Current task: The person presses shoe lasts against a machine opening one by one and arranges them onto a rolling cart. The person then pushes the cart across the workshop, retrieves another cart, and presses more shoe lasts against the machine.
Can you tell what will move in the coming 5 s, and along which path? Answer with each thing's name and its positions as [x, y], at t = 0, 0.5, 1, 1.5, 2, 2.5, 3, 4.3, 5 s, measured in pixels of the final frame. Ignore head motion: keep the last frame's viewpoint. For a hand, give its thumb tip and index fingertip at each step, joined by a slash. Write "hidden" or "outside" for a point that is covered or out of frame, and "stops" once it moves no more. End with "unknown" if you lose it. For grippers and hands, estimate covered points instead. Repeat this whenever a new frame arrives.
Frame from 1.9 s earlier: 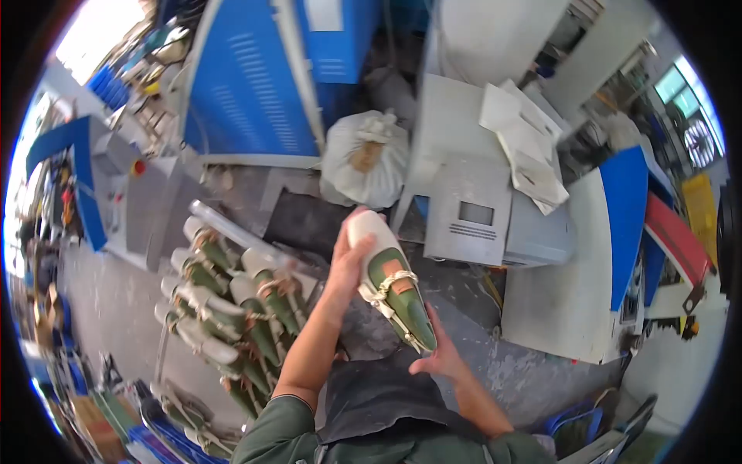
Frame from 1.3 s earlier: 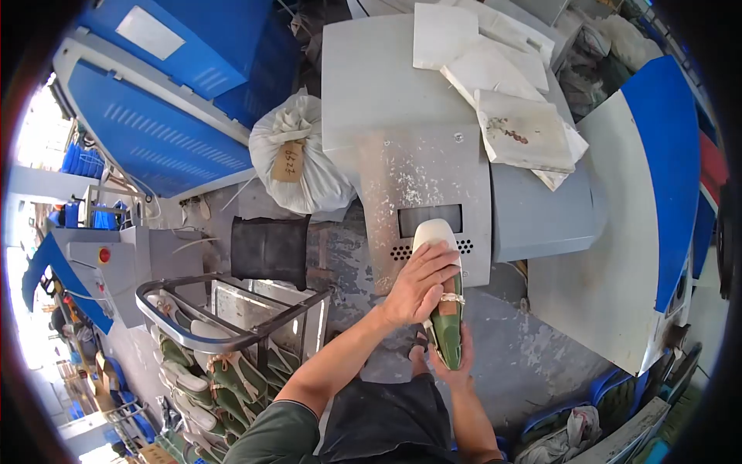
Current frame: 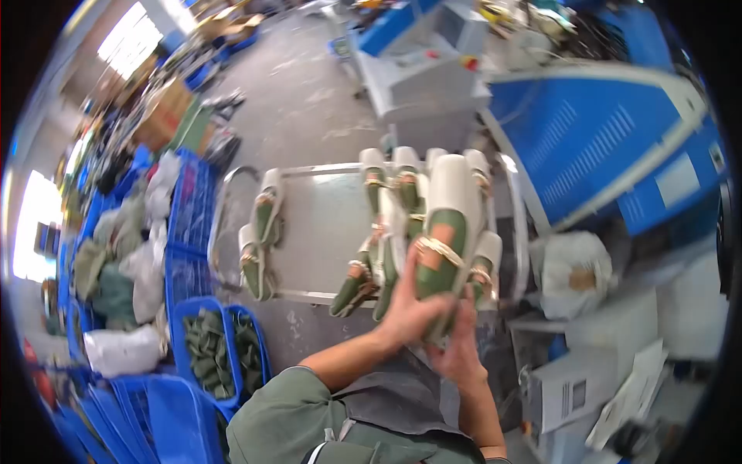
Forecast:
white shoe on green last: [446, 241] [348, 194] [351, 188] stops
white shoe on green last: [268, 206] [268, 206] [276, 205] [510, 320] [547, 399] [541, 396] [547, 396] [324, 181] [324, 181]
white shoe on green last: [254, 262] [254, 262] [254, 262] [254, 262] hidden hidden hidden [244, 261] [480, 317]
left hand: [450, 297]/[421, 241] [358, 205]/[338, 194] [274, 205]/[277, 199] [564, 278]/[585, 262] [575, 399]/[583, 395] [572, 401]/[573, 401] [595, 373]/[598, 365] [262, 259]/[241, 246] [490, 266]/[502, 228]
right hand: [427, 334]/[458, 297] [384, 301]/[390, 272] [397, 302]/[403, 280] [522, 369]/[504, 340] [521, 411]/[537, 417] [532, 409]/[549, 414] [546, 413]/[551, 413] [331, 315]/[336, 289] [477, 353]/[456, 330]

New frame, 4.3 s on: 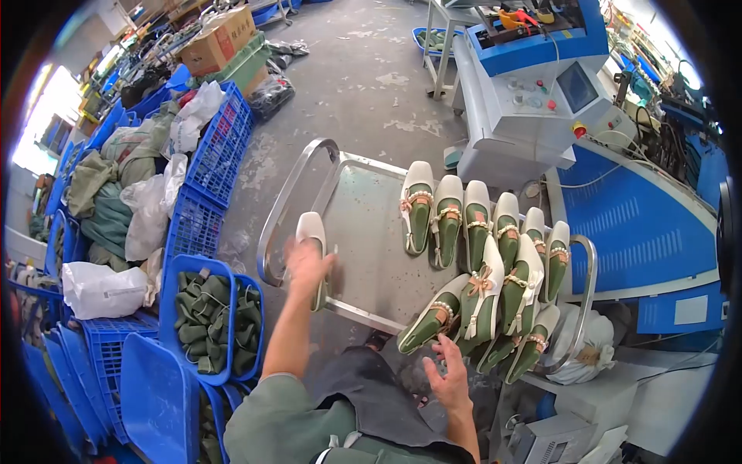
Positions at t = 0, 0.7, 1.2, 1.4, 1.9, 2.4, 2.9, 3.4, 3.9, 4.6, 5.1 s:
white shoe on green last: [311, 258] [558, 387] [547, 457] [548, 452] [548, 448] [570, 447] [419, 253] [397, 174] [398, 180] stops
white shoe on green last: hidden hidden hidden hidden hidden hidden hidden hidden [475, 377] [557, 462] [567, 455]
left hand: [331, 259]/[305, 234] [595, 361]/[602, 326] [559, 455]/[568, 453] [557, 454]/[557, 456] [559, 449]/[558, 453] [609, 421]/[603, 428] [429, 288]/[404, 242] [399, 204]/[389, 193] [474, 398]/[469, 382] [557, 460]/[568, 457] [562, 452]/[556, 455]
right hand: [428, 361]/[442, 336] [544, 416]/[529, 392] [519, 460]/outside [517, 454]/[527, 463] [521, 449]/[527, 457] [539, 458]/[544, 441] [426, 430]/[422, 401] [459, 337]/[468, 335] [446, 391]/[461, 385] [518, 457]/[524, 461] [527, 455]/[537, 461]

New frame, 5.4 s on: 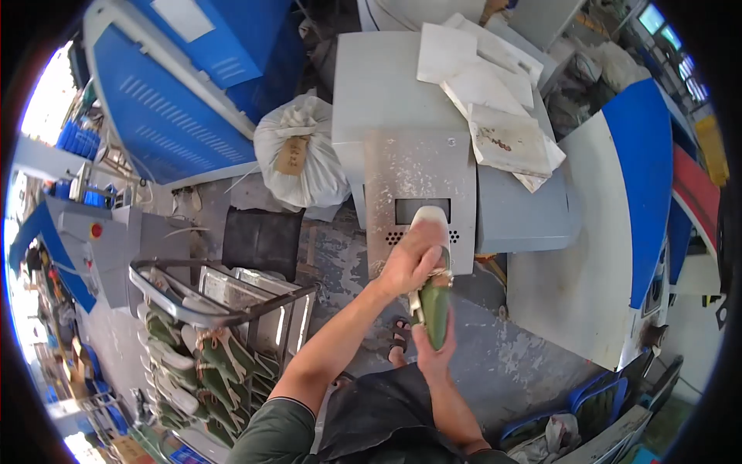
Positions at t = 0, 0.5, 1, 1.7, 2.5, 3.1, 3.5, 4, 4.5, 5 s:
white shoe on green last: [431, 276] [206, 449] outside [179, 441] stops
white shoe on green last: hidden hidden hidden [303, 389] [430, 295] [431, 277] [403, 302] outside [228, 438] [228, 438]
left hand: [433, 250]/[442, 240] outside/[164, 421] outside/[191, 462] outside/[273, 463] [430, 272]/[429, 244] [434, 251]/[445, 247] [389, 358]/[369, 300] outside outside/[218, 459] [308, 389]/[298, 376]
right hand: [419, 332]/[441, 305] outside/[251, 454] [308, 395]/[305, 381] [301, 402]/[306, 391] [422, 349]/[446, 321] [421, 329]/[447, 301] [386, 371]/[416, 343] [315, 396]/[314, 378] [285, 393]/[280, 379] [340, 427]/[344, 402]

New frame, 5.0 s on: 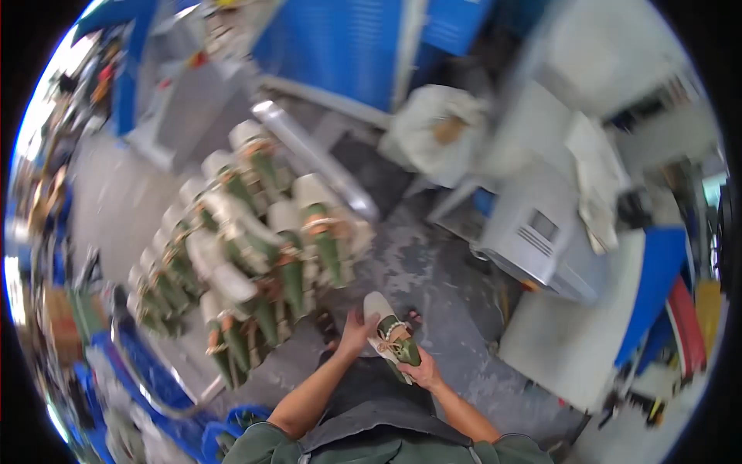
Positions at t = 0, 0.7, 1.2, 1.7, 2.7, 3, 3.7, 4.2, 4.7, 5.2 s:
white shoe on green last: [392, 336] [529, 263] [530, 257] [521, 277] [204, 361] stops
white shoe on green last: hidden hidden hidden hidden hidden hidden [452, 311] [551, 262] [548, 249] [535, 270]
left hand: [375, 318]/[361, 303] [550, 258]/[556, 250] [547, 246]/[549, 248] [502, 208]/[527, 225] [211, 385]/[192, 371] [194, 391]/[181, 381] [443, 269]/[441, 262] [555, 256]/[560, 246] [549, 248]/[552, 246] [548, 283]/[538, 228]
right hand: [398, 366]/[407, 342] [507, 299]/[531, 288] [514, 288]/[534, 280] [483, 318]/[514, 285] [302, 326]/[304, 316] [288, 335]/[293, 326] [450, 356]/[463, 324] [513, 301]/[532, 290] [508, 292]/[529, 281] [531, 317]/[505, 293]

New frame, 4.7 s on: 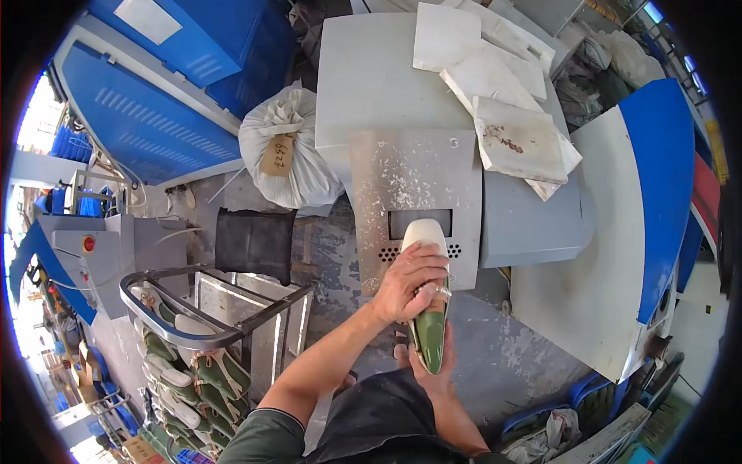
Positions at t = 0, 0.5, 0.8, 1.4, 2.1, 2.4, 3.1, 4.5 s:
white shoe on green last: [425, 296] [314, 422] outside outside outside stops
white shoe on green last: hidden hidden hidden hidden [302, 433] [322, 412] [429, 301] [216, 453]
left hand: [432, 288]/[442, 275] outside/[242, 418] outside outside [301, 446]/[301, 440] [294, 400]/[288, 381] [434, 306]/[446, 282] outside/[228, 459]
right hand: [410, 350]/[438, 323] [413, 411]/[373, 384] outside [304, 398]/[296, 386] [311, 443]/[311, 428] [344, 445]/[343, 413] [420, 355]/[451, 331] outside

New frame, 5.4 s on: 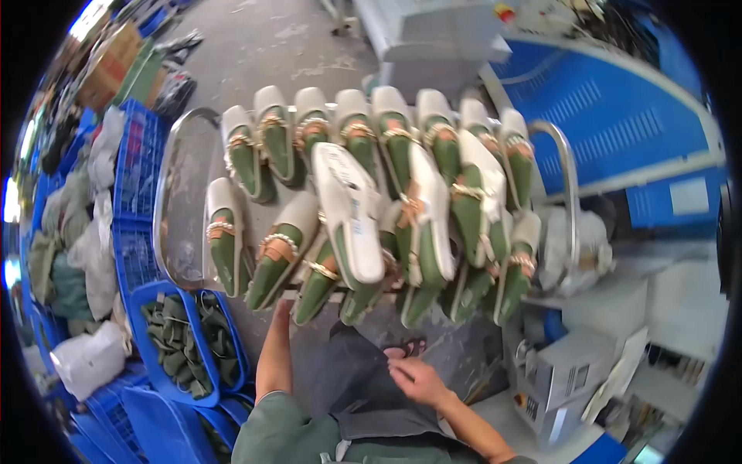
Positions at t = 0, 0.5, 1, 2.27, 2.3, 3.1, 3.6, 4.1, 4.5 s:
white shoe on green last: hidden [513, 371] [562, 388] [580, 378] [565, 369] [291, 208] [296, 194] [296, 194] hidden
left hand: [307, 290]/[301, 277] [540, 347]/[534, 323] [591, 384]/[597, 375] [637, 355]/[630, 338] [624, 372]/[617, 338] [316, 256]/[289, 218] [360, 333]/[353, 323] [388, 338]/[383, 332] [425, 351]/[417, 346]
right hand: [394, 373]/[393, 358] [523, 400]/[504, 385] [546, 402]/[559, 403] [543, 409]/[571, 392] [537, 414]/[569, 393] [396, 377]/[396, 350] [450, 335]/[451, 329] [514, 392]/[511, 385] [524, 393]/[522, 387]

